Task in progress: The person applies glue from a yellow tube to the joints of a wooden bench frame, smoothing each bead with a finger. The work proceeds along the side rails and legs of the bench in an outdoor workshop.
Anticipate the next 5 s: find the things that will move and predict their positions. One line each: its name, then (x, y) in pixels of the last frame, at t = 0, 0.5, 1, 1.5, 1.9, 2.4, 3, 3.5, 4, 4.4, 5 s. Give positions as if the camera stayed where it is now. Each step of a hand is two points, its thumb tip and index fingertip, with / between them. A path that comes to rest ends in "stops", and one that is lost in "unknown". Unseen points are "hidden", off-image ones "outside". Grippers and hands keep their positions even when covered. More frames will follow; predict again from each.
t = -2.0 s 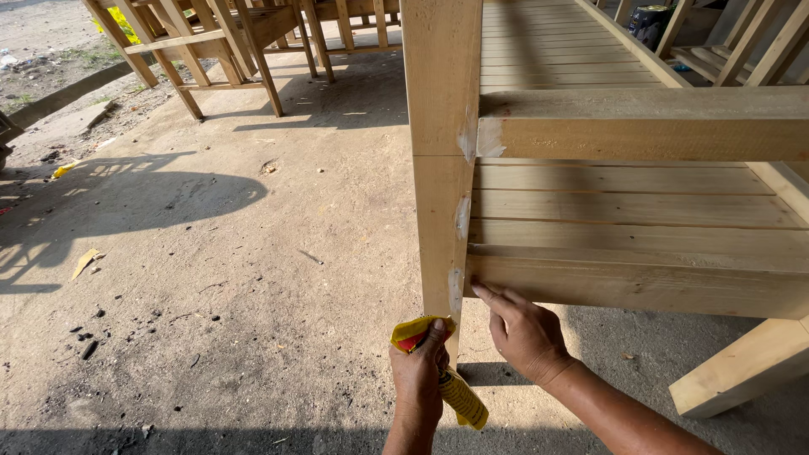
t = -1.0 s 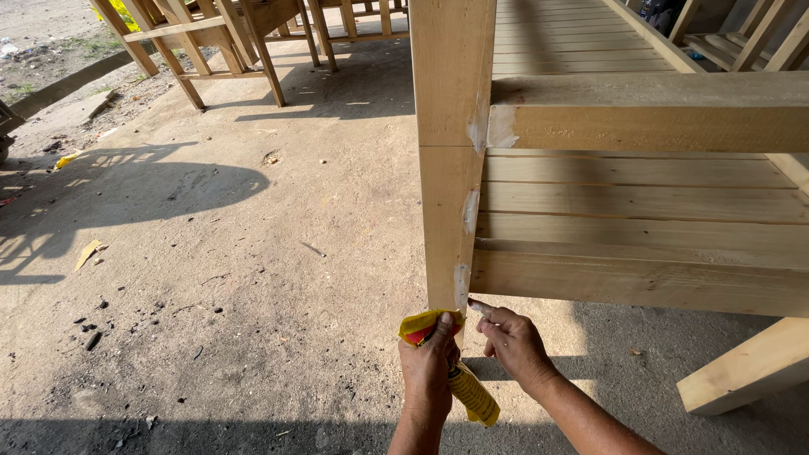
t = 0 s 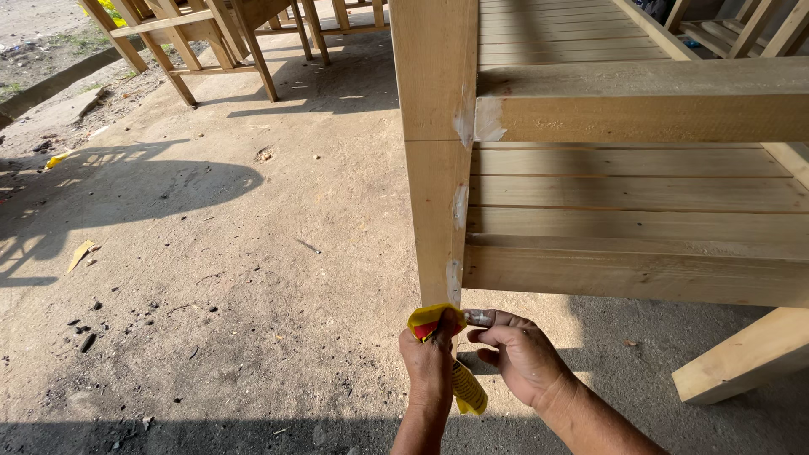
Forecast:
yellow glue tube: (451, 359) (440, 361) (440, 362) (447, 359) (444, 362) (441, 361) (436, 363) (441, 337) (443, 330) (442, 361) (446, 379)
left hand: (452, 307)/(458, 309) (438, 309)/(445, 309) (443, 310)/(449, 314) (450, 307)/(456, 307) (446, 311)/(452, 311) (444, 312)/(449, 313) (438, 313)/(443, 316) (461, 317)/(463, 315) (482, 339)/(453, 299) (448, 333)/(448, 321) (452, 322)/(455, 328)
right hand: (482, 335)/(471, 323) (489, 308)/(471, 262) (486, 296)/(478, 264) (467, 316)/(469, 308) (470, 317)/(468, 306) (470, 311)/(467, 306) (480, 325)/(470, 317) (445, 398)/(428, 342) (453, 363)/(448, 360) (466, 360)/(455, 314) (477, 331)/(465, 317)

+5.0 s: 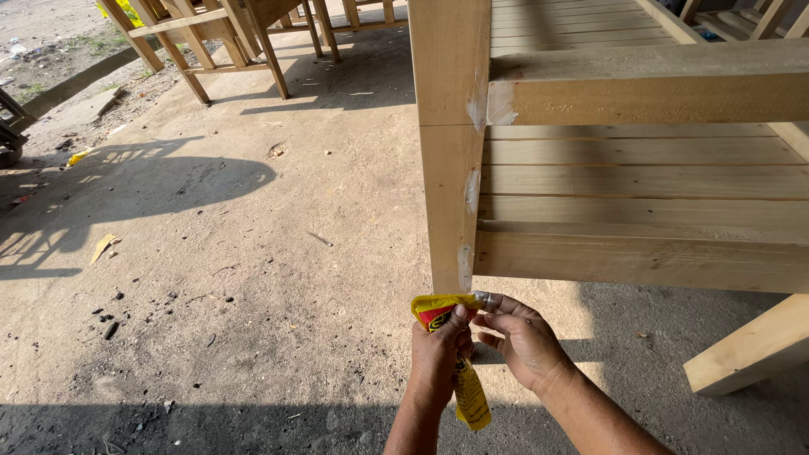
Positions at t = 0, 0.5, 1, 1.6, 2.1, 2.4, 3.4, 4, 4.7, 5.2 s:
yellow glue tube: (458, 359) (450, 356) (449, 359) (450, 359) (448, 358) (448, 359) (450, 360) (510, 341) (657, 298) (725, 247)
left hand: (464, 305)/(467, 311) (462, 301)/(467, 307) (460, 311)/(464, 315) (463, 311)/(464, 318) (459, 311)/(462, 315) (458, 311)/(460, 315) (464, 312)/(465, 314) (529, 297)/(534, 296) (707, 247)/(698, 257) (790, 235)/(781, 230)
right hand: (487, 315)/(476, 302) (490, 317)/(482, 301) (475, 328)/(470, 299) (467, 330)/(461, 289) (478, 323)/(470, 290) (478, 337)/(469, 304) (479, 345)/(475, 335) (577, 316)/(565, 301) (725, 275)/(707, 257) (808, 275)/(779, 253)

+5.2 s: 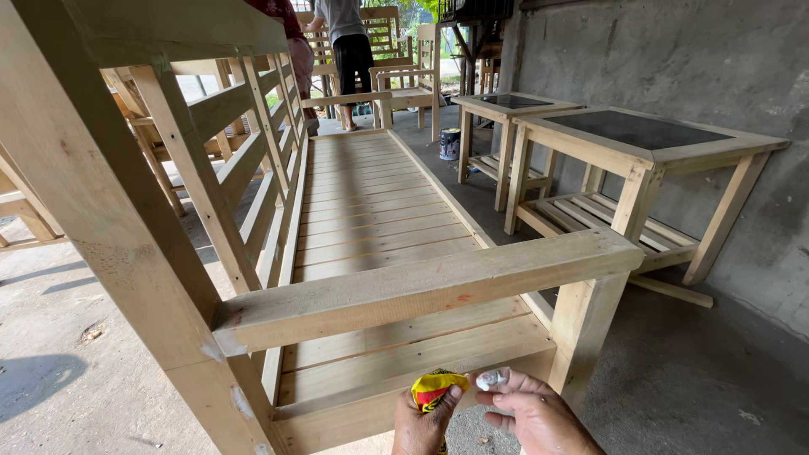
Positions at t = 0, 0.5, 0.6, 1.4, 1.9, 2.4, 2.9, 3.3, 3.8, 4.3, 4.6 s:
yellow glue tube: (436, 398) (441, 390) (446, 389) (456, 411) (441, 424) (431, 426) (431, 436) (443, 445) (441, 444) (411, 413) (405, 412)
left hand: (465, 381)/(465, 374) (469, 360)/(459, 356) (474, 360)/(467, 356) (484, 375)/(477, 372) (470, 390)/(463, 390) (458, 391)/(454, 392) (459, 400)/(454, 401) (471, 402)/(470, 408) (464, 402)/(462, 413) (432, 392)/(424, 382) (428, 389)/(420, 378)
right hand: (500, 395)/(484, 380) (565, 364)/(552, 333) (571, 371)/(553, 336) (576, 399)/(555, 337) (555, 399)/(543, 342) (563, 410)/(564, 351) (546, 414)/(560, 352) (513, 407)/(496, 387) (509, 425)/(498, 404) (561, 411)/(565, 356) (542, 414)/(564, 353)

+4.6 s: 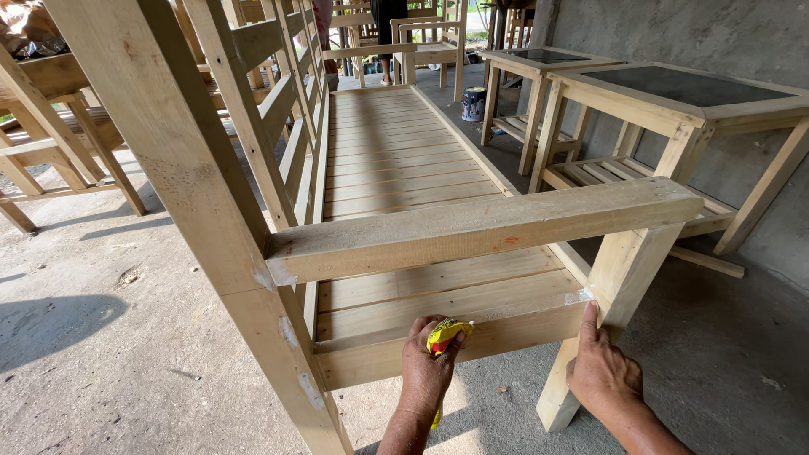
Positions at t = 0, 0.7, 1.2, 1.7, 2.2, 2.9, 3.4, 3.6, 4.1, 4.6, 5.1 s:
yellow glue tube: (445, 349) (443, 354) (444, 355) (444, 355) (445, 353) (445, 355) (442, 358) (441, 357) (449, 359) (485, 372) (484, 383)
left hand: (468, 329)/(459, 319) (466, 334)/(459, 323) (468, 337)/(462, 327) (470, 336)/(462, 326) (470, 335)/(463, 325) (471, 336)/(464, 326) (469, 337)/(462, 325) (468, 337)/(462, 326) (473, 341)/(466, 331) (508, 358)/(502, 351) (507, 370)/(501, 364)
right hand: (574, 362)/(602, 304) (559, 375)/(590, 317) (553, 389)/(584, 326) (547, 393)/(579, 333) (548, 376)/(590, 328) (549, 385)/(578, 336) (587, 333)/(593, 292) (590, 337)/(595, 296) (568, 406)/(561, 396) (559, 408)/(566, 389) (552, 404)/(569, 388)

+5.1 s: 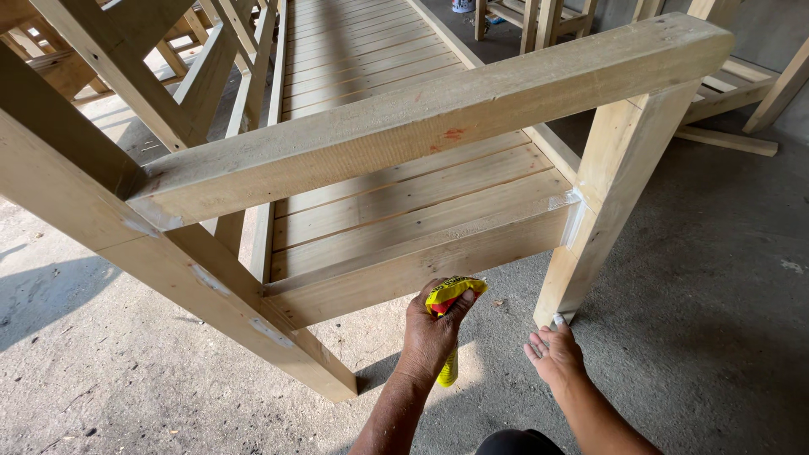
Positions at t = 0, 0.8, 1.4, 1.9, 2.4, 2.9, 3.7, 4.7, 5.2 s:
yellow glue tube: (450, 308) (440, 323) (455, 324) (461, 318) (504, 267) (506, 275) stops
left hand: (474, 293)/(470, 286) (463, 309)/(459, 302) (482, 293)/(475, 298) (485, 294)/(483, 294) (515, 268)/(504, 251) (520, 278)/(511, 255) stops
right hand: (534, 319)/(557, 299) (523, 339)/(560, 297) (509, 304)/(495, 289) (515, 312)/(500, 289) (545, 333)/(560, 308) (531, 329)/(558, 293) (509, 326)/(572, 292) (567, 345)/(544, 302) (568, 354)/(554, 306)

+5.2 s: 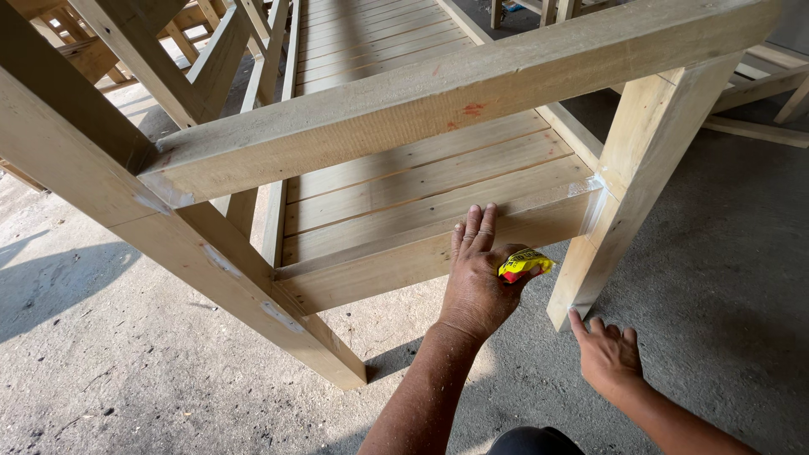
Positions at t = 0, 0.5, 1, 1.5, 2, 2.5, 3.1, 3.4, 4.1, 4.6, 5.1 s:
right hand: (584, 346)/(570, 297) (540, 314)/(574, 284) (538, 302)/(579, 284) (556, 305)/(570, 297) (542, 307)/(579, 278) (534, 313)/(582, 278) (574, 345)/(552, 292) (590, 341)/(562, 289) (587, 337)/(561, 287) (559, 339)/(586, 289) (541, 333)/(586, 280)

